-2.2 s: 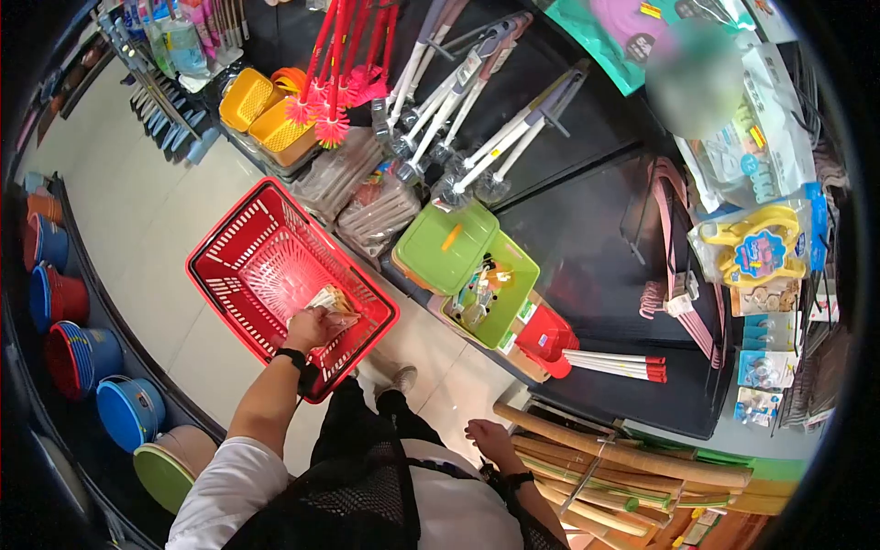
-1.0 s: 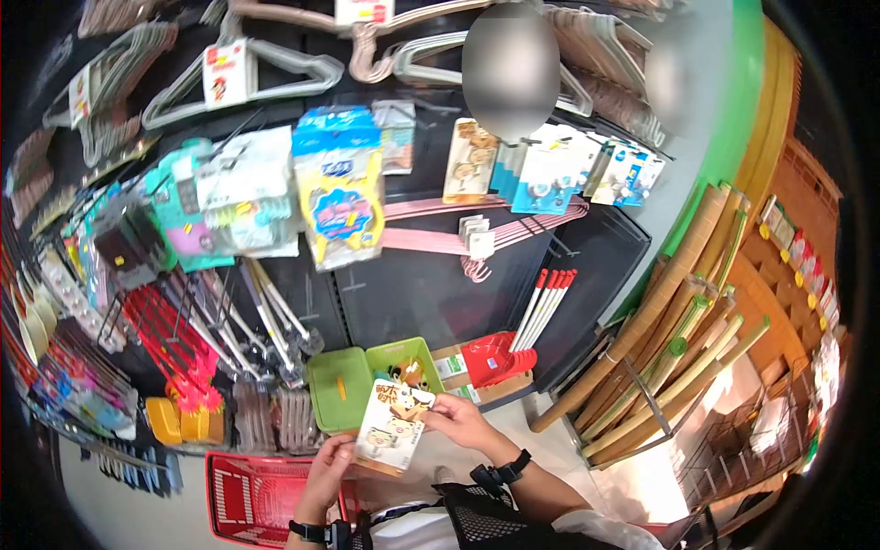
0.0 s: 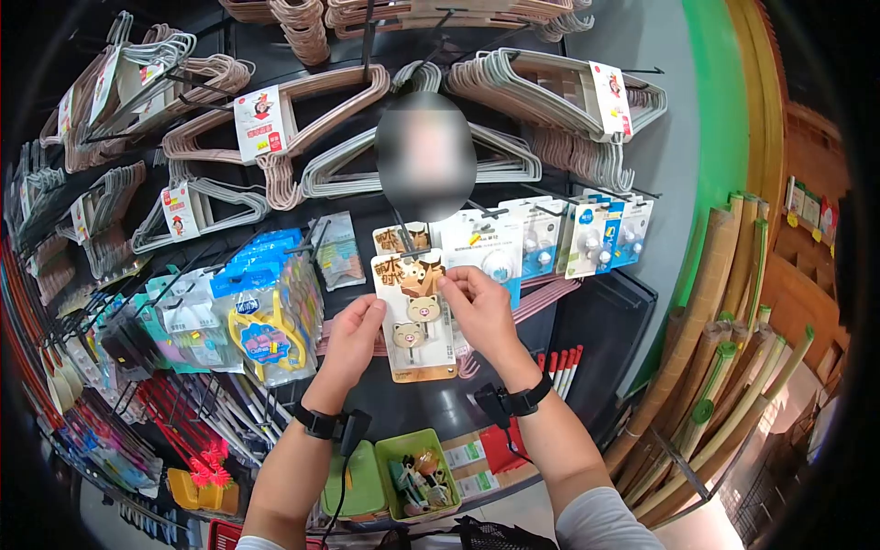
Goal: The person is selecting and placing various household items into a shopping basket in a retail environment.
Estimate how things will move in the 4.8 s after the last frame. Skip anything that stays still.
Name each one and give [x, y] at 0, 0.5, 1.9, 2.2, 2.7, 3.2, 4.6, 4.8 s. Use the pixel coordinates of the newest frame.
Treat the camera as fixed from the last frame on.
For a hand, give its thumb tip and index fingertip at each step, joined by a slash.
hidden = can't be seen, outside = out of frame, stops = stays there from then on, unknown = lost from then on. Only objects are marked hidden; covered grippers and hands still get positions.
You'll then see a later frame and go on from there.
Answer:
carded pack of cartoon pig hooks: [415, 316] [419, 309] [398, 283] stops
left hand: [381, 303]/[394, 302] [388, 296]/[398, 297] [354, 522]/[357, 516] outside outside outside outside outside
right hand: [445, 282]/[447, 280] [447, 273]/[451, 271] [470, 488]/[469, 487] [451, 536]/[457, 539] outside outside outside outside

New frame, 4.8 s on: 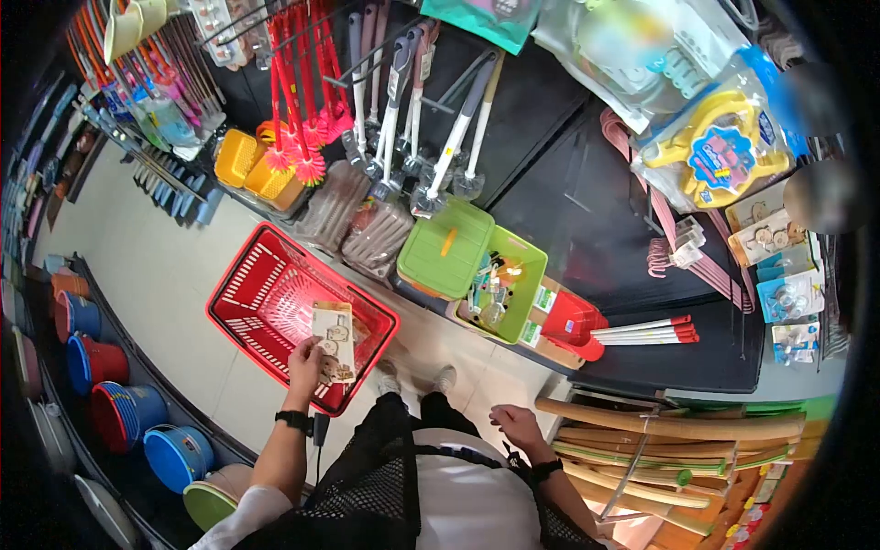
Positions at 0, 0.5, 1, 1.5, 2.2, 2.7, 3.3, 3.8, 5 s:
carded pack of cartoon pig hooks: [333, 341] [434, 357] [520, 396] [660, 351] [773, 292] [773, 282] [774, 257] stops
left hand: [319, 349]/[321, 341] [415, 373]/[419, 355] [545, 399]/[560, 380] [670, 356]/[670, 337] [795, 280]/[792, 273] [792, 267]/[788, 260] [778, 241]/[777, 225] [478, 310]/[476, 294] [333, 364]/[332, 360]
right hand: [497, 411]/[493, 413] [489, 378]/[489, 358] [558, 397]/[562, 382] [681, 379]/[673, 372] [775, 317]/[769, 313] [778, 304]/[770, 302] [761, 308]/[759, 299] [647, 361]/[640, 358] [535, 411]/[535, 412]

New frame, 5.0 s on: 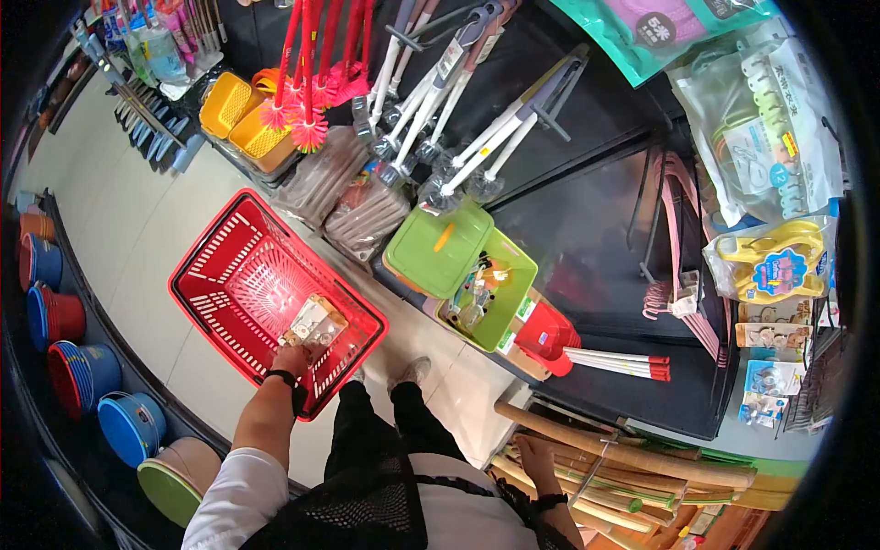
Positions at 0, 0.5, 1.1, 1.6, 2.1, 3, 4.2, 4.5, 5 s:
carded pack of cartoon pig hooks: [315, 324] [312, 327] [455, 439] [589, 454] [717, 417] [765, 368] [771, 356] stops
left hand: [306, 360]/[304, 355] [314, 358]/[313, 359] [409, 438]/[411, 418] [596, 454]/[615, 411] [737, 409]/[735, 400] [782, 359]/[788, 347] [444, 368]/[442, 352] [333, 364]/[329, 352] [306, 350]/[301, 339]
right hand: [521, 440]/[518, 440] [512, 428]/[507, 429] [515, 451]/[522, 421] [596, 460]/[587, 448] [722, 426]/[719, 419] [774, 380]/[769, 372] [603, 415]/[602, 408] [536, 432]/[535, 428] [507, 451]/[508, 455]

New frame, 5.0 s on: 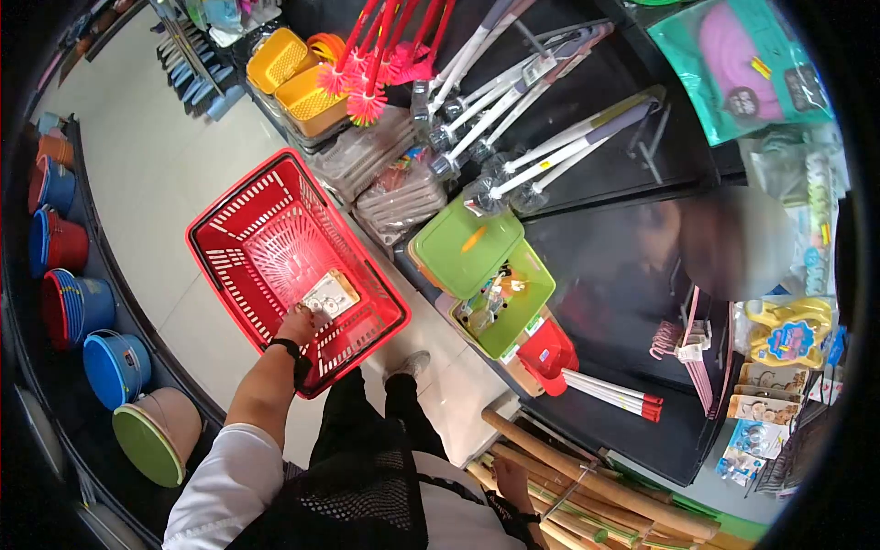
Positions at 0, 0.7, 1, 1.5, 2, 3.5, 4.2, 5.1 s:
carded pack of cartoon pig hooks: [329, 297] [328, 298] [328, 303] [426, 426] [527, 455] [750, 424] [759, 404] [762, 413]
left hand: [314, 327]/[310, 315] [324, 321]/[318, 317] [316, 329]/[316, 324] [393, 445]/[405, 422] [555, 455]/[575, 422] [765, 423]/[778, 405] [768, 393]/[779, 381] [700, 442]/[718, 424]
right hand: [497, 462]/[496, 467] [483, 442]/[485, 440] [481, 433]/[482, 428] [480, 453]/[488, 425] [544, 464]/[540, 453] [756, 439]/[754, 429] [760, 423]/[761, 412] [726, 441]/[736, 434]

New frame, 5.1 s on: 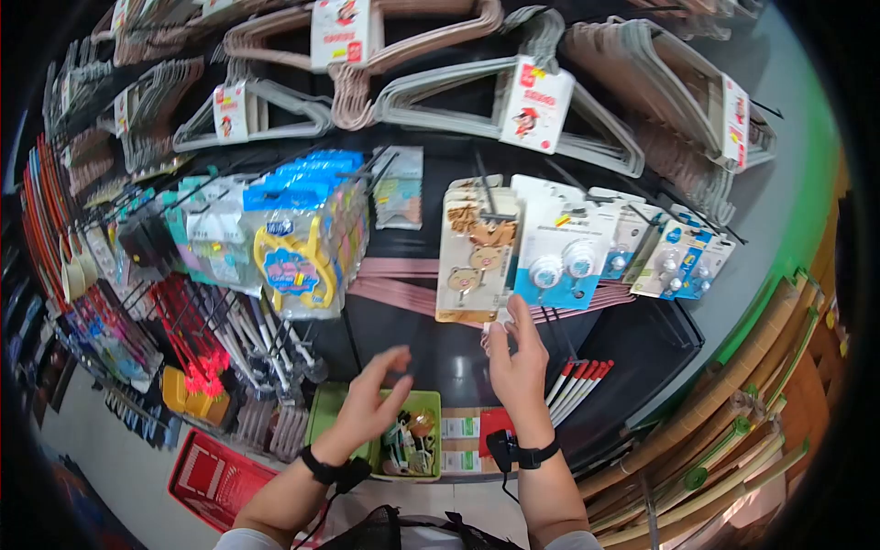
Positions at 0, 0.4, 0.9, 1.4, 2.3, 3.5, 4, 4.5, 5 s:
carded pack of cartoon pig hooks: [286, 508] [286, 508] [286, 508] [286, 501] [281, 498] [386, 426] [474, 304] [485, 283] [481, 277]
left hand: [407, 385]/[403, 352] [294, 487]/[293, 478] [270, 516]/[267, 513] [274, 508]/[271, 509] [265, 506]/[262, 505] [346, 424]/[345, 397] [446, 273]/[453, 264] [461, 244]/[469, 239] [454, 243]/[460, 239]
right hand: [498, 329]/[516, 301] [454, 428]/[454, 416] [402, 505]/[406, 504] [393, 525]/[403, 526] [360, 511]/[367, 511] [394, 442]/[399, 440] [493, 310]/[489, 313] [505, 286]/[499, 287] [499, 283]/[497, 282]

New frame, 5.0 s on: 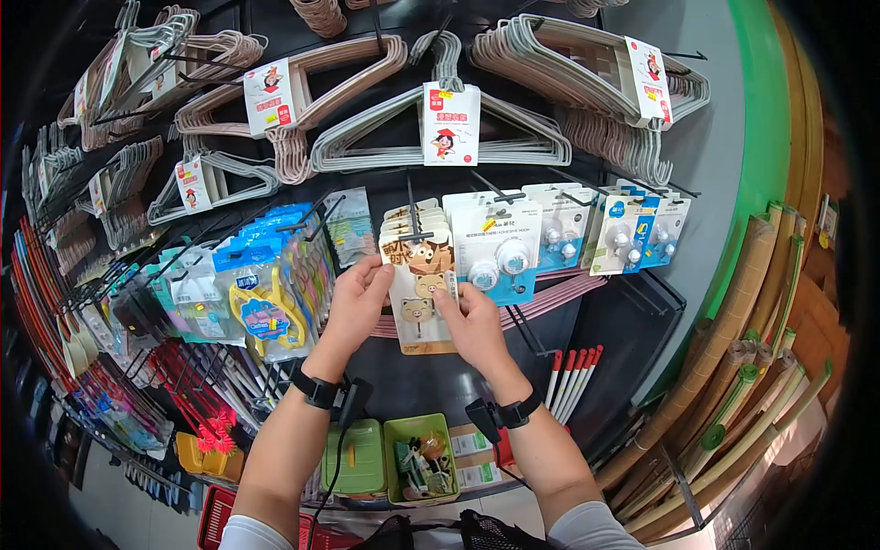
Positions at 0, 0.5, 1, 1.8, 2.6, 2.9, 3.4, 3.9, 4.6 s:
yellow clip hanger in a blue-topped bag: [261, 308] [261, 308] [261, 308] [261, 308] [245, 324] [233, 327] [231, 498] [250, 544] [296, 541]
left hand: [389, 268]/[397, 263] [381, 320]/[376, 301] [371, 505]/[372, 500] [310, 526]/[311, 520] [294, 544]/[297, 540] [285, 532]/[289, 528] [230, 524]/[234, 505] outside/[252, 547] [297, 547]/[297, 545]
right hand: [438, 295]/[440, 294] [461, 350]/[472, 326] [467, 464]/[467, 459] [320, 408]/[327, 388] [258, 350]/[268, 340] [251, 358]/[259, 348] [260, 515]/[263, 506] [298, 544]/[304, 540] outside

